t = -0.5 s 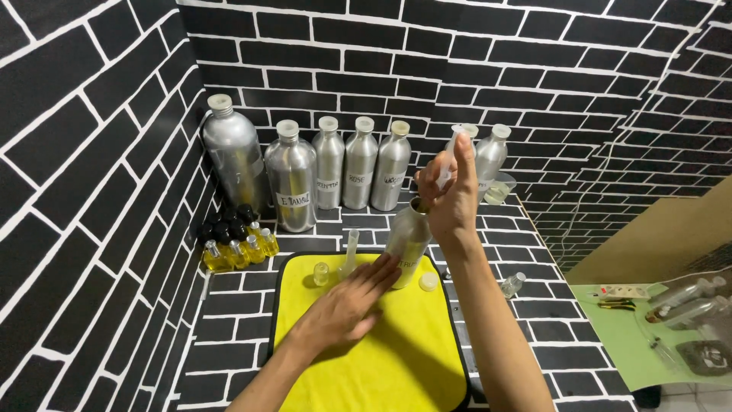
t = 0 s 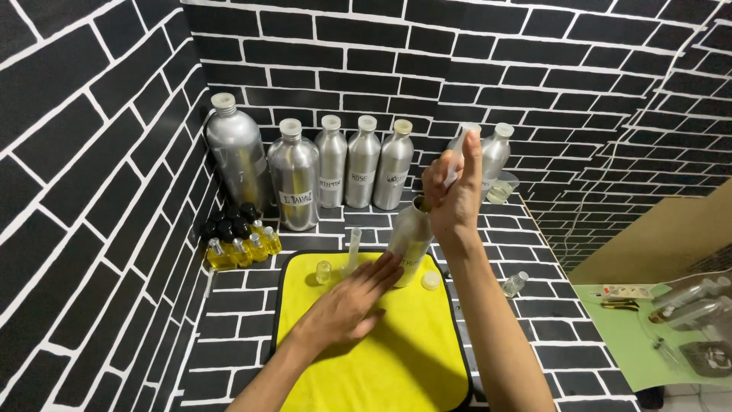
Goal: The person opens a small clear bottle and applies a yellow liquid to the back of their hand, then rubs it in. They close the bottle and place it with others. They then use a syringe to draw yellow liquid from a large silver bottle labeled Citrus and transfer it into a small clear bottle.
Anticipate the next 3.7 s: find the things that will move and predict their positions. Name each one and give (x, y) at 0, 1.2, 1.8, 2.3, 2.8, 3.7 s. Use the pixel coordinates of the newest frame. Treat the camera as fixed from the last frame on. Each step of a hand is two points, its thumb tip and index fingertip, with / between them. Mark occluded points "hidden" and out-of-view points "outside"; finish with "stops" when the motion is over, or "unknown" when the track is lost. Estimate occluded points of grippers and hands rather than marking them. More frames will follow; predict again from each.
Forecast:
clear plastic syringe with tube: (456, 160) (534, 182) (565, 226) (582, 236) (593, 240) (516, 224)
slim clear vial: (353, 251) (353, 251) (353, 251) (353, 251) (353, 251) (366, 265)
left hand: (384, 314)/(402, 267) (384, 305)/(400, 266) (384, 304)/(400, 266) (384, 304)/(399, 267) (363, 268)/(364, 247) (376, 273)/(375, 253)
right hand: (467, 136)/(442, 180) (551, 169)/(531, 178) (595, 218)/(571, 215) (609, 223)/(590, 226) (629, 231)/(601, 231) (549, 229)/(529, 216)

